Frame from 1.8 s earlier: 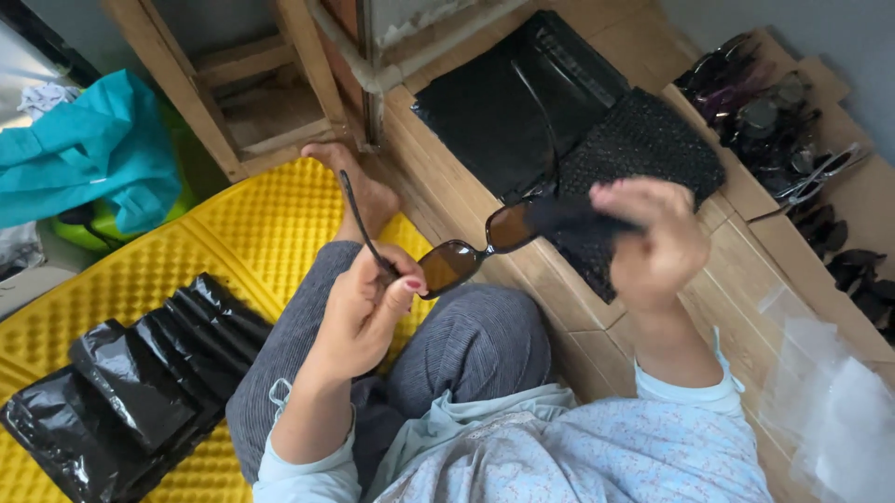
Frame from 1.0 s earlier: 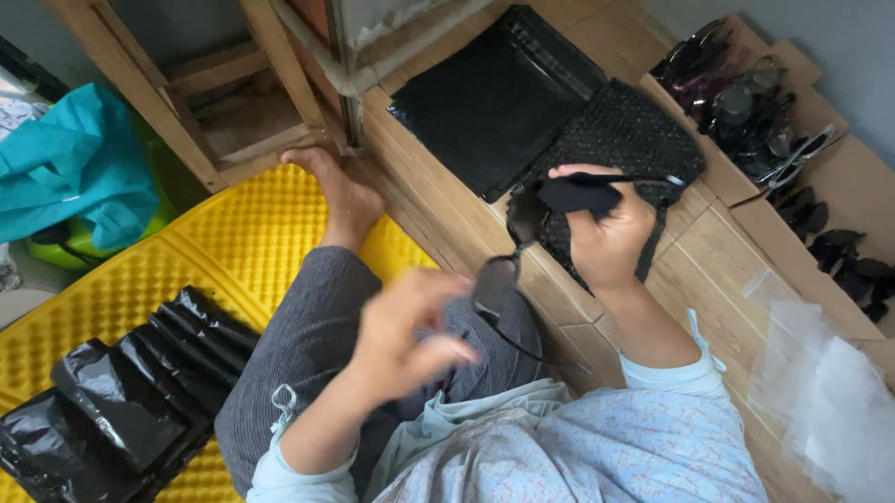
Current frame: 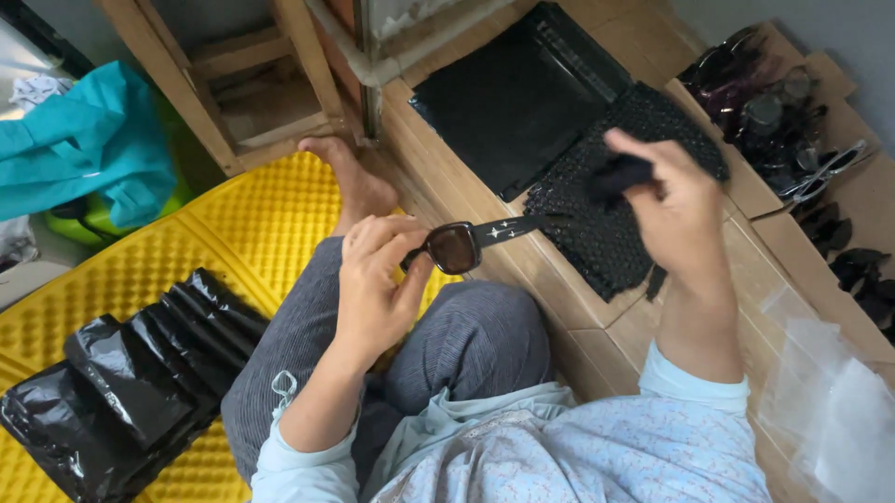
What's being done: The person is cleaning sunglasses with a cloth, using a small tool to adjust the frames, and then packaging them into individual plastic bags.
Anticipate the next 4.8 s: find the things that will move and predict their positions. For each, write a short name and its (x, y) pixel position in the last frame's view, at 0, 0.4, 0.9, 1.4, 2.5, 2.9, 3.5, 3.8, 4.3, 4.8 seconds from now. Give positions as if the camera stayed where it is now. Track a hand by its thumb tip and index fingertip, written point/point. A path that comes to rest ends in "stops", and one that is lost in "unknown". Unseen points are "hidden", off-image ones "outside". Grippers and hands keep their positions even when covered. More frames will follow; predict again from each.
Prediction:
black sunglasses: (441, 249) (467, 263) (471, 267) (481, 295) (484, 295) (495, 302) (509, 312) (501, 299) (445, 277) (407, 229)
black cleaning cloth: (620, 179) (619, 207) (516, 256) (513, 237) (532, 249) (549, 265) (552, 273) (512, 244) (539, 215) (499, 241)
left hand: (431, 256)/(431, 247) (446, 264)/(453, 256) (455, 279)/(456, 270) (474, 307)/(472, 320) (478, 305)/(483, 322) (488, 305)/(491, 326) (499, 313)/(504, 333) (489, 302)/(493, 324) (436, 275)/(443, 293) (391, 240)/(405, 252)
right hand: (625, 179)/(608, 140) (666, 187)/(634, 166) (543, 269)/(511, 249) (534, 244)/(519, 240) (543, 237)/(519, 220) (570, 265)/(561, 261) (552, 255)/(539, 244) (541, 244)/(531, 229) (559, 199)/(555, 196) (544, 242)/(522, 218)

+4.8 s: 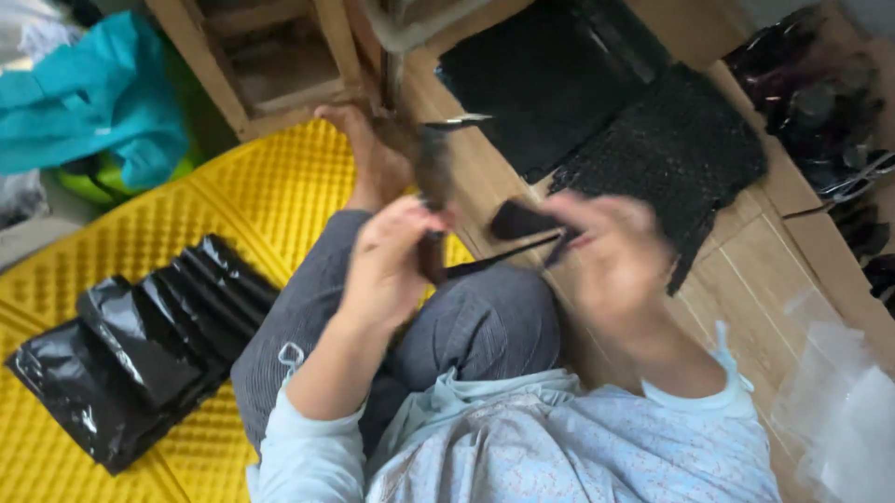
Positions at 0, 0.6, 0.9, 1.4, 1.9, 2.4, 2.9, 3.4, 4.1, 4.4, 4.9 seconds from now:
black sunglasses: (434, 207) (434, 208) (440, 210) (452, 207) (430, 200) (440, 196) (431, 230) (600, 321) (723, 350) (713, 346) (657, 224)
black cleaning cloth: (531, 225) (478, 256) (489, 255) (491, 269) (493, 234) hidden hidden hidden hidden hidden (804, 371)
left hand: (416, 218)/(430, 231) (428, 211)/(447, 228) (434, 213)/(454, 227) (444, 209)/(462, 220) (424, 199)/(443, 211) (427, 206)/(441, 218) (446, 239)/(453, 221) (590, 324)/(592, 326) (724, 345)/(715, 359) (709, 337)/(704, 351) (658, 229)/(650, 238)
right hand: (581, 229)/(558, 202) (486, 268)/(483, 265) (484, 264)/(489, 259) (479, 263)/(492, 261) (497, 237)/(495, 229) (489, 243)/(490, 234) (580, 274)/(569, 284) (671, 405)/(653, 402) (756, 410)/(744, 412) (740, 397)/(735, 393) (894, 382)/(868, 373)

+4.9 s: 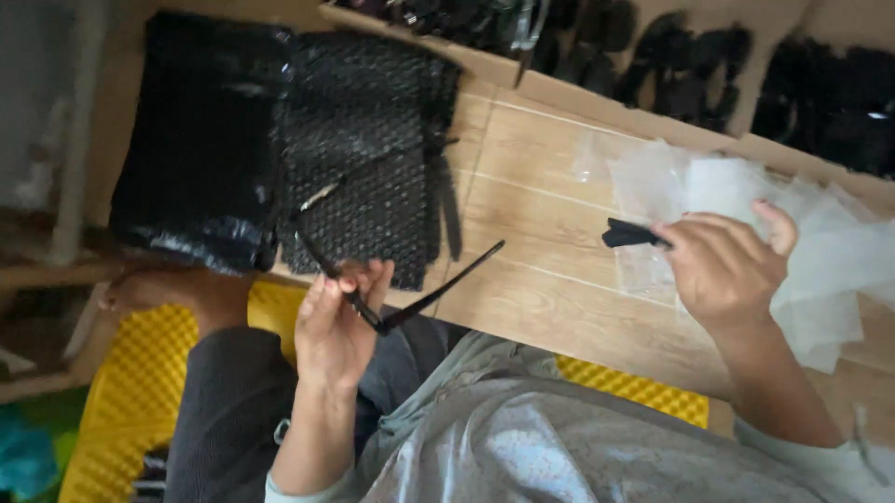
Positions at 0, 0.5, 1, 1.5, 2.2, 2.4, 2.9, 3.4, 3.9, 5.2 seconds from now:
black sunglasses: (343, 279) (338, 317) (259, 390) (300, 380) (272, 392) (285, 356) (317, 318) (415, 257) (572, 128) (495, 265)
black cleaning cloth: (632, 235) (616, 215) stops
black bubble wrap sheet: (364, 161) (364, 161) (364, 161) (364, 161) (364, 161) (364, 161) (364, 161) (364, 161) (358, 164) (485, 223)
left hand: (342, 287)/(350, 293) (321, 315)/(344, 320) (242, 409)/(267, 400) (291, 386)/(312, 381) (262, 395)/(277, 389) (278, 365)/(283, 362) (312, 326)/(310, 318) (358, 302)/(342, 282) (381, 267)/(379, 248) (476, 340)/(476, 322)
right hand: (670, 231)/(655, 228) (494, 313)/(487, 284) (392, 370)/(389, 322) (337, 390)/(328, 342) (370, 361)/(343, 326) (335, 428)/(319, 375) (359, 363)/(367, 332) (448, 291)/(453, 269) (604, 169)/(608, 151) (547, 259)/(539, 248)

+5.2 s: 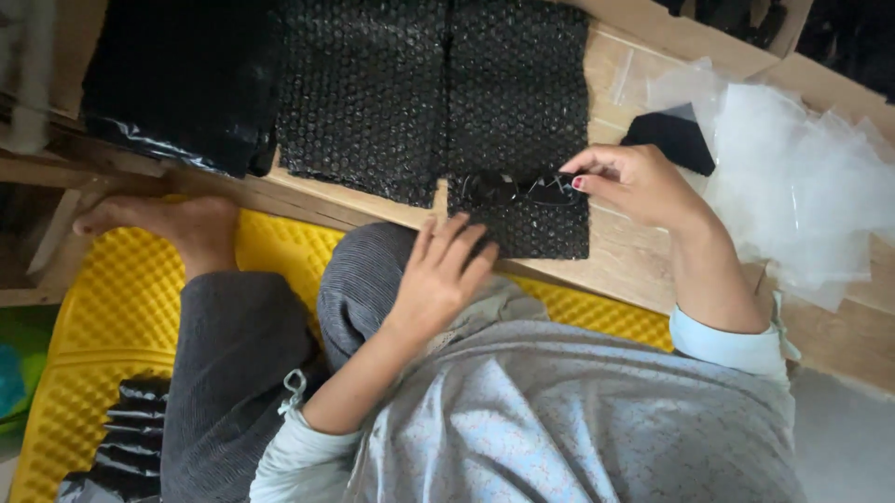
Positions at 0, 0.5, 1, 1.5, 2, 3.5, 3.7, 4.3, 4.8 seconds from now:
black sunglasses: (517, 190) (673, 54) (702, 51) (728, 55) (690, 63) (556, 139) (557, 146) (545, 157) (544, 156)
black bubble wrap sheet: (517, 133) (527, 122) (510, 123) (509, 150) stops
narrow clear zip bag: hidden hidden hidden hidden (655, 105) (406, 107) (399, 118) (408, 125) (397, 131)
left hand: (492, 268)/(495, 247) (505, 240)/(500, 219) (567, 191)/(558, 171) (621, 212)/(620, 181) (625, 148)/(608, 134) (447, 131)/(422, 108) (433, 134)/(414, 126) (455, 144)/(435, 124) (448, 137)/(430, 126)
right hand: (575, 185)/(566, 174) (718, 102)/(727, 81) (736, 95)/(739, 80) (749, 80)/(756, 65) (743, 105)/(743, 88) (607, 152)/(604, 136) (608, 155)/(603, 144) (597, 163)/(591, 151) (601, 162)/(596, 151)

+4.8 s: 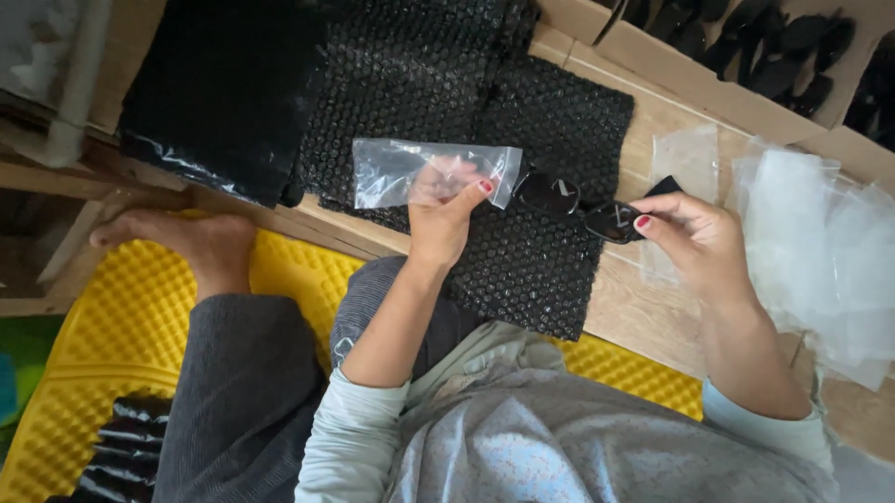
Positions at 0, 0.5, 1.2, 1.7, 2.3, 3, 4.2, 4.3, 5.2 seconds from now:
black sunglasses: (579, 207) (577, 212) (575, 212) (575, 209) (609, 194) (781, 149) (799, 111) (803, 117) hidden
black cleaning cloth: (661, 194) (661, 194) (661, 194) (661, 194) (661, 194) (661, 194) (661, 194) (661, 194) (673, 163)
narrow clear zip bag: (435, 175) (442, 172) (439, 175) (454, 170) (458, 164) (554, 127) stops
clear plastic bag: (685, 189) (685, 189) (685, 189) (685, 189) (685, 189) (685, 189) (748, 101) (754, 111) (843, 244)
left hand: (486, 184)/(469, 173) (495, 187)/(480, 173) (493, 188)/(481, 160) (506, 199)/(496, 159) (517, 194)/(501, 143) (579, 181)/(589, 139) (715, 74)/(713, 22) (728, 81)/(726, 34) (656, 203)/(676, 165)
right hand: (638, 219)/(634, 207) (634, 222)/(630, 210) (632, 223)/(627, 210) (634, 221)/(628, 209) (662, 204)/(657, 194) (818, 173)/(819, 164) (829, 163)/(826, 148) (835, 167)/(825, 151) unknown

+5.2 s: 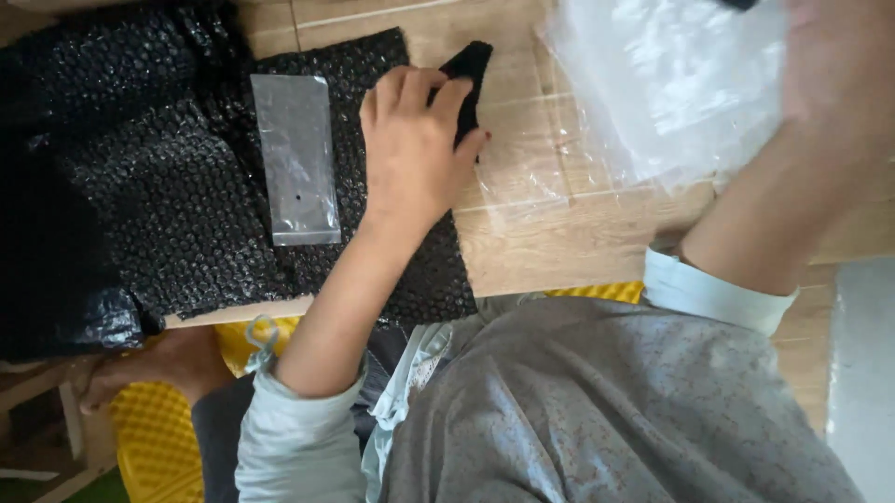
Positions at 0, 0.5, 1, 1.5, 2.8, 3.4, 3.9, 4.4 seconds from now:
black sunglasses: hidden hidden outside (433, 173) (399, 211) (379, 182) (365, 208) (343, 194)
black cleaning cloth: (459, 87) (435, 90) (390, 121) stops
clear plastic bag: (529, 154) (529, 154) (538, 99) (395, 102) (252, 196) (290, 172) (329, 206) (329, 177)
left hand: (479, 133)/(464, 86) (430, 85)/(431, 81) (512, 52)/(503, 41) (361, 84)/(316, 16) (262, 212)/(262, 206) (331, 205)/(300, 164) (404, 233)/(386, 194) (341, 216)/(323, 182)

